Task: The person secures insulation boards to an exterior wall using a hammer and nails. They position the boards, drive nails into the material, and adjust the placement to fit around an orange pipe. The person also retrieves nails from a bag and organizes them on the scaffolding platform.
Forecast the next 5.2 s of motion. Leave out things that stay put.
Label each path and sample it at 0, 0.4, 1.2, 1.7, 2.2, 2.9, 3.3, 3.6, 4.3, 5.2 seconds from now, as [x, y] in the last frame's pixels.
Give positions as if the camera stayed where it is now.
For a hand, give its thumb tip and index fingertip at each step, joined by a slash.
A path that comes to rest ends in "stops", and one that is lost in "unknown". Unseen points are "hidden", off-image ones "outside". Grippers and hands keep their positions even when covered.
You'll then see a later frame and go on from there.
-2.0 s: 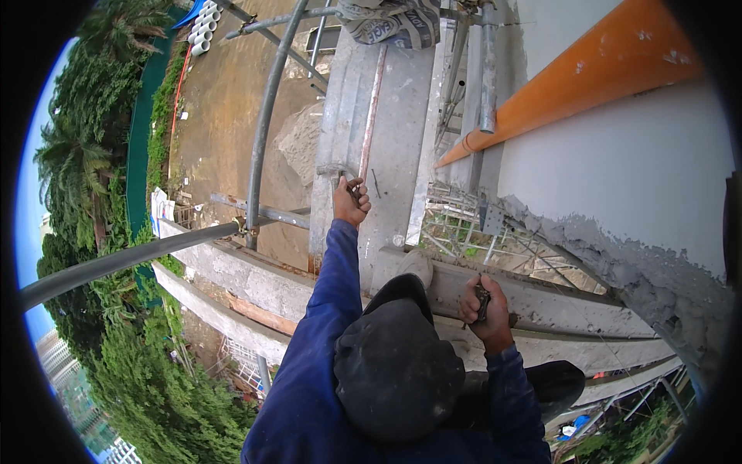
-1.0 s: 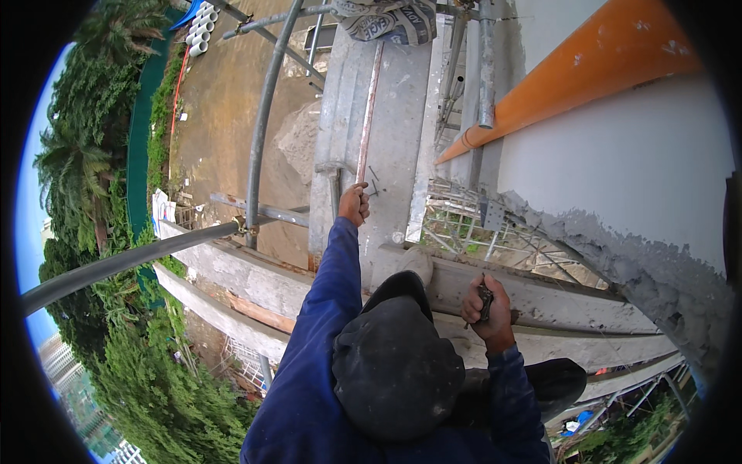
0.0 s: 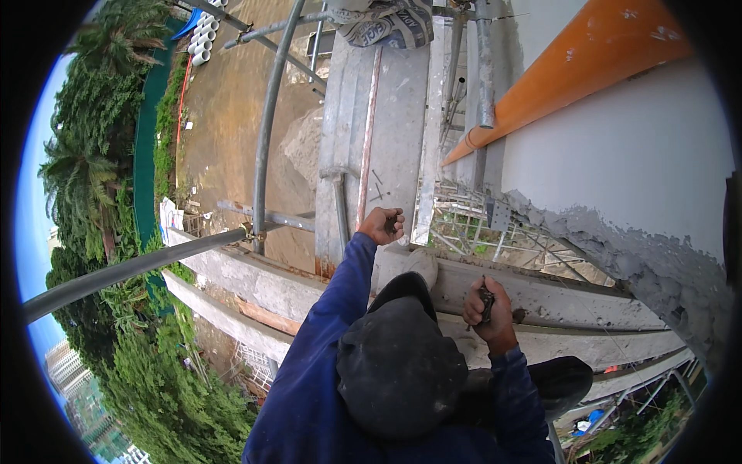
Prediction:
small bunch of dark nails: [393, 223] hidden hidden hidden hidden [357, 162] [287, 178] [222, 220] hidden hidden
left hand: [395, 211]/[399, 212] [374, 195]/[377, 194] [376, 195]/[373, 195] [375, 180]/[370, 183] [382, 180]/[377, 181] [354, 142]/[351, 143] [281, 158]/[287, 114] [207, 194]/[217, 149] unknown
right hand: [492, 278]/[477, 286] [495, 280]/[480, 288] [498, 279]/[483, 287] [506, 279]/[491, 287] [502, 275]/[488, 283] [522, 243]/[517, 262] [555, 227]/[559, 265] [564, 212]/[561, 262] unknown

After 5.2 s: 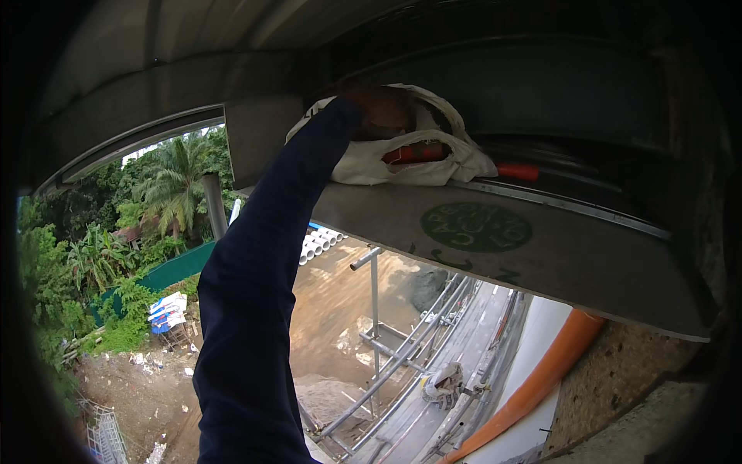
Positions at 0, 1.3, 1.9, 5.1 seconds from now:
bunch of dark nails: hidden outside [616, 269] hidden
white printed bag with handles: [400, 145] [378, 147] [372, 149] [416, 158]
left hand: [401, 114]/[398, 117] [375, 100]/[378, 90] [349, 189]/[355, 177] [498, 458]/[521, 420]
right hand: outside [501, 454]/outside [595, 212]/[575, 246] unknown

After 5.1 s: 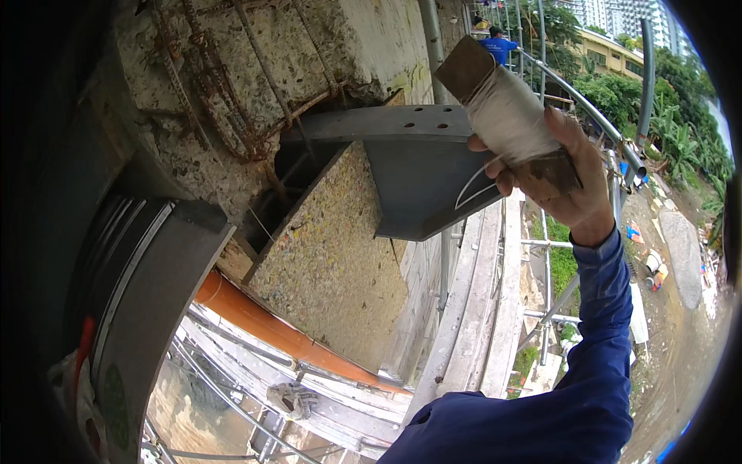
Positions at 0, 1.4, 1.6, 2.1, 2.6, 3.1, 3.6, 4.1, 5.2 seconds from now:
flat wooden spool of white string: [510, 118] [384, 361] [383, 356] [384, 358] [385, 360] [384, 363] [381, 343] [371, 337] [374, 354]
left hand: outside [362, 357]/[365, 346] [355, 361]/[362, 346] [361, 365]/[358, 353] [365, 364]/[349, 343] [372, 368]/[350, 349] [333, 388]/[331, 386] [367, 400]/[365, 393] [309, 400]/[307, 398]
right hand: [551, 106]/[484, 118] [409, 356]/[372, 349] [405, 352]/[376, 349] [397, 340]/[361, 339] [386, 345]/[364, 362] [385, 363]/[369, 354] [383, 325]/[368, 321] [376, 320]/[362, 315] [375, 337]/[360, 333]

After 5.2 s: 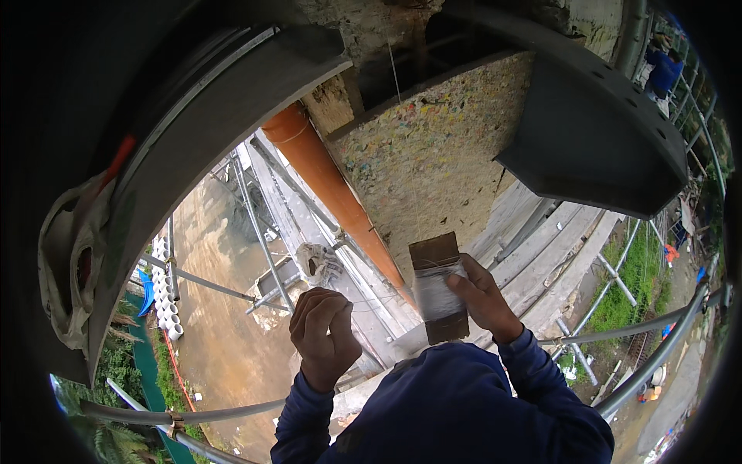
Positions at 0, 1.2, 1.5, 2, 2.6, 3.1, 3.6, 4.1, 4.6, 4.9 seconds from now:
flat wooden spool of white string: [439, 289] [426, 302] [422, 301] [425, 295] [431, 289] [434, 290] [454, 282] [453, 281] [457, 283] [459, 297]
left hand: [346, 303]/[345, 302] [335, 285]/[331, 278] [370, 287]/[371, 281] [387, 284]/[387, 280] [402, 288]/[400, 281] [402, 291]/[400, 281] [327, 298]/[334, 294] [372, 336]/[373, 333] [380, 300]/[382, 298] [317, 256]/[323, 249]
right hand: [452, 274]/[439, 258] [433, 297]/[423, 275] [428, 300]/[421, 276] [430, 296]/[424, 271] [438, 284]/[433, 264] [442, 286]/[438, 263] [464, 271]/[452, 255] [460, 268]/[449, 252] [467, 267]/[454, 254] [465, 280]/[448, 267]

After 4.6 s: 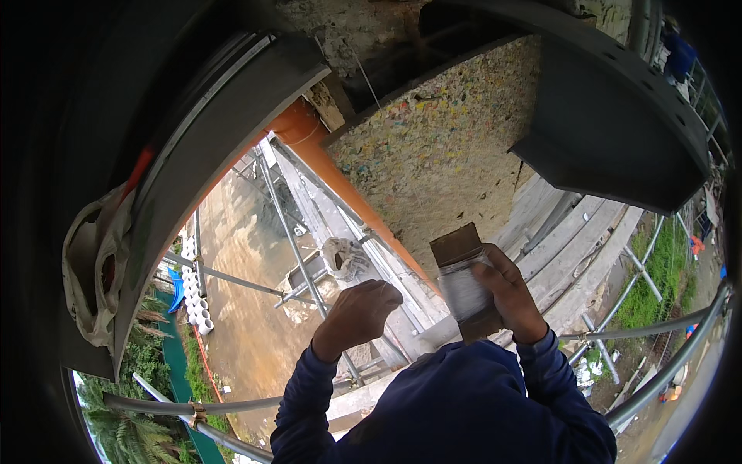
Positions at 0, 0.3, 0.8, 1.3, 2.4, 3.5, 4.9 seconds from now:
flat wooden spool of white string: [466, 282] [468, 296] [456, 301] [461, 300] [452, 300] [459, 307] [381, 312]
left hand: [391, 297]/[392, 295] [323, 255]/[326, 249] [410, 296]/[413, 292] [421, 298]/[422, 293] [427, 295]/[431, 285] [401, 296]/[400, 287] [378, 335]/[359, 306]
right hand: [477, 265]/[464, 252] [474, 279]/[458, 264] [462, 287]/[444, 270] [465, 285]/[449, 268] [457, 277]/[443, 264] [463, 289]/[448, 279] [401, 317]/[397, 275]

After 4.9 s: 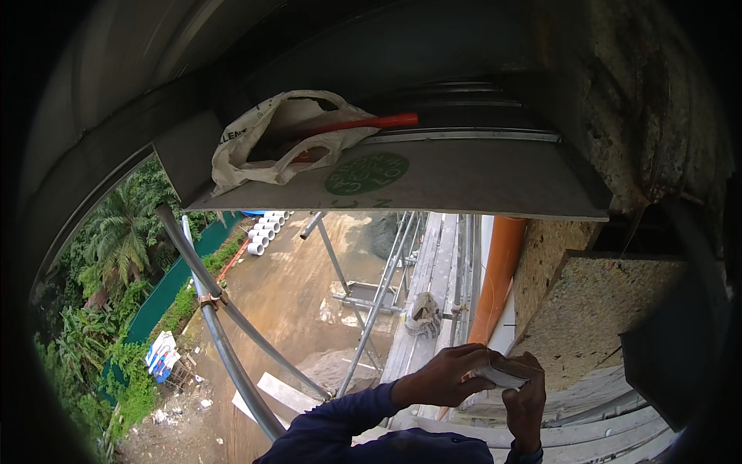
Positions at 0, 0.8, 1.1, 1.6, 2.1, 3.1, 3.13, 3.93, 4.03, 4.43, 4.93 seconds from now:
left hand: [490, 387]/[496, 359] [294, 141]/[282, 124] [447, 299]/[458, 282] [410, 411]/[412, 409] [449, 398]/[447, 398] outside outside [619, 404]/[617, 403] [617, 409]/[617, 409] [662, 426]/[659, 427] [660, 390]/[656, 391]
right hand: [511, 386]/[521, 359] [502, 401]/[510, 380] [536, 431]/[547, 404] unknown

